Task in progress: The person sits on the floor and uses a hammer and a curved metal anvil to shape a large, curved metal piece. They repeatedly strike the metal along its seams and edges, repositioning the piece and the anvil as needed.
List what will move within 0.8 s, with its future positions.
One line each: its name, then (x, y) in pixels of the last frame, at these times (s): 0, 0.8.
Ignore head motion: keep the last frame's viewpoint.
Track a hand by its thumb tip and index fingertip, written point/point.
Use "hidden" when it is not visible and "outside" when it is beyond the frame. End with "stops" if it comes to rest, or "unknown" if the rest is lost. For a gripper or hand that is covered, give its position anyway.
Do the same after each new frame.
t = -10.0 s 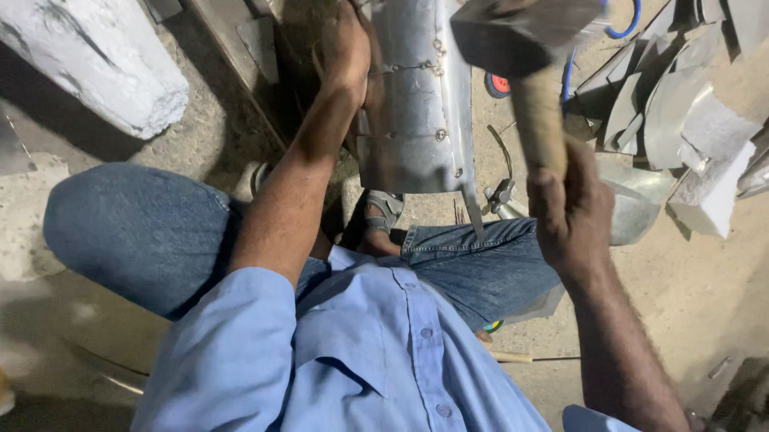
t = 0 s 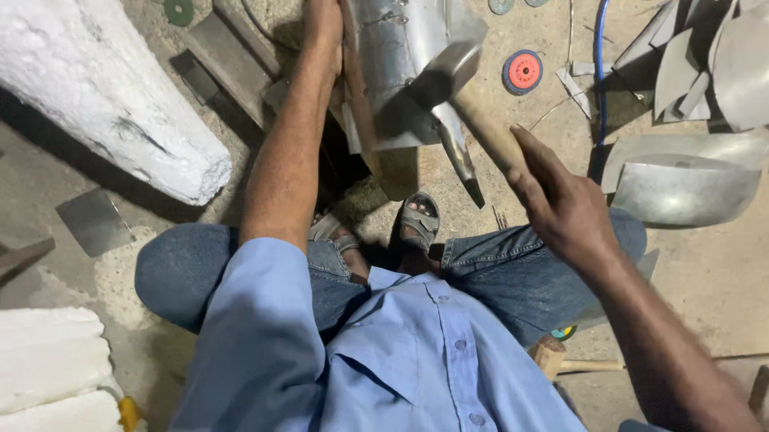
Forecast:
steel-headed hammer with wooden handle: (478, 118) (544, 152)
curved welded sheet-metal piece: (396, 54) (404, 74)
left hand: outside outside/(359, 11)
right hand: (525, 176)/(536, 128) (537, 204)/(560, 147)

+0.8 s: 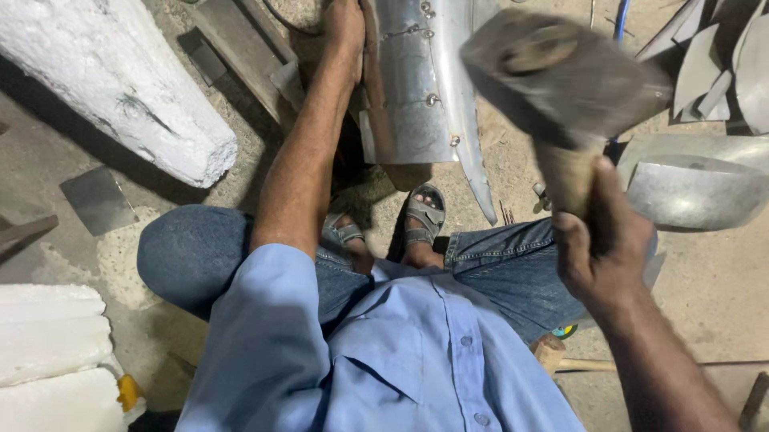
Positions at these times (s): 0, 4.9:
steel-headed hammer with wooden handle: (565, 144) (528, 105)

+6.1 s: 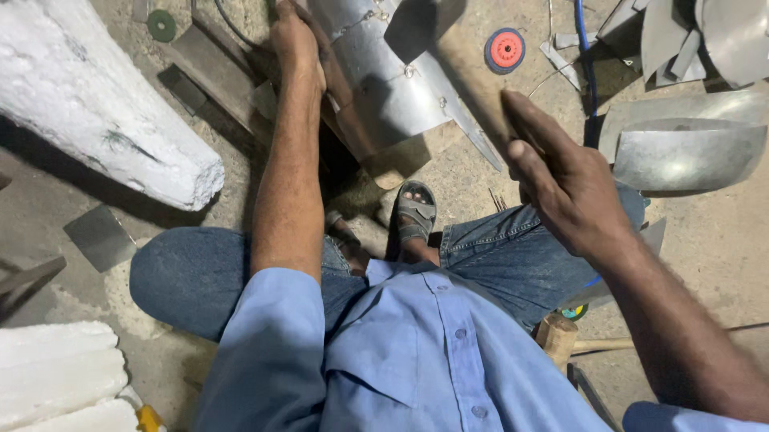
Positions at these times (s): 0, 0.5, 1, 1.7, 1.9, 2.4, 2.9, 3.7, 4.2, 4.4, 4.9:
steel-headed hammer with wooden handle: (469, 74) (484, 67) (473, 88) (543, 151) (565, 171) stops
curved welded sheet-metal piece: (379, 54) (371, 60) (368, 57) (363, 38) (363, 20) outside outside outside outside outside (637, 222)
left hand: outside/(303, 3) (280, 13)/(308, 19) (284, 9)/(309, 14) (288, 6)/(320, 14) outside/(320, 3) outside outside (546, 304)/(565, 230) (518, 238)/(499, 161) (506, 258)/(491, 207) (445, 225)/(440, 204)
right hand: (513, 154)/(516, 103) (521, 144)/(522, 89) (530, 144)/(531, 100) (489, 86)/(470, 89) (456, 78)/(442, 107) (495, 82)/(471, 72) outside outside outside/(764, 52) outside/(748, 111) (635, 253)/(594, 200)

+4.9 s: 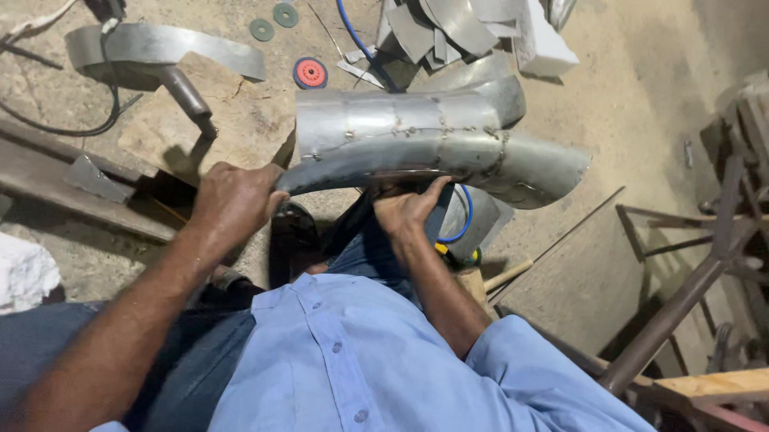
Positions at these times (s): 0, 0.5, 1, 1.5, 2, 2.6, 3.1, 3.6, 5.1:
curved welded sheet-metal piece: (433, 144) (435, 154) (435, 167) (432, 155) (432, 152) (434, 164) (436, 191) (427, 181) (428, 135)
left hand: (290, 203)/(277, 187) (294, 233)/(286, 215) (303, 230)/(293, 221) (307, 246)/(302, 232) (325, 239)/(315, 234) (343, 245)/(331, 254) (334, 262)/(319, 256) (337, 221)/(334, 220) (358, 65)/(339, 36)
right hand: (455, 174)/(413, 151) (447, 193)/(410, 172) (446, 188)/(414, 171) (454, 190)/(407, 179) (453, 189)/(412, 173) (444, 197)/(416, 178) (431, 205)/(399, 185) (438, 203)/(401, 178) (516, 167)/(507, 188)

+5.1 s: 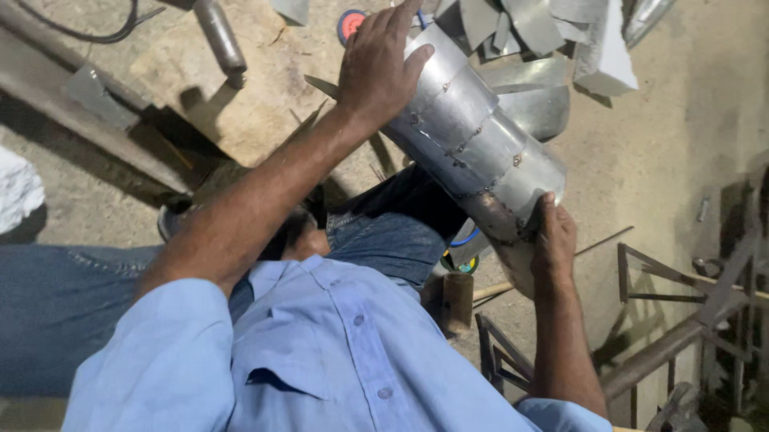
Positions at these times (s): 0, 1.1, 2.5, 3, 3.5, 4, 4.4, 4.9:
curved welded sheet-metal piece: (475, 144) (520, 32) (453, 40) (432, 134) (407, 169) (394, 176) stops
left hand: (426, 52)/(414, 12) outside (359, 0)/(376, 25) (361, 127)/(370, 141) (362, 192)/(341, 201) (371, 232)/(372, 170) (384, 242)/(392, 179) (340, 207)/(310, 141)
right hand: (552, 198)/(534, 215) (569, 118)/(558, 119) (529, 102)/(529, 114) (502, 154)/(489, 154) (466, 192)/(477, 172) (448, 174)/(460, 160) (449, 173)/(460, 161) (451, 167)/(456, 157)

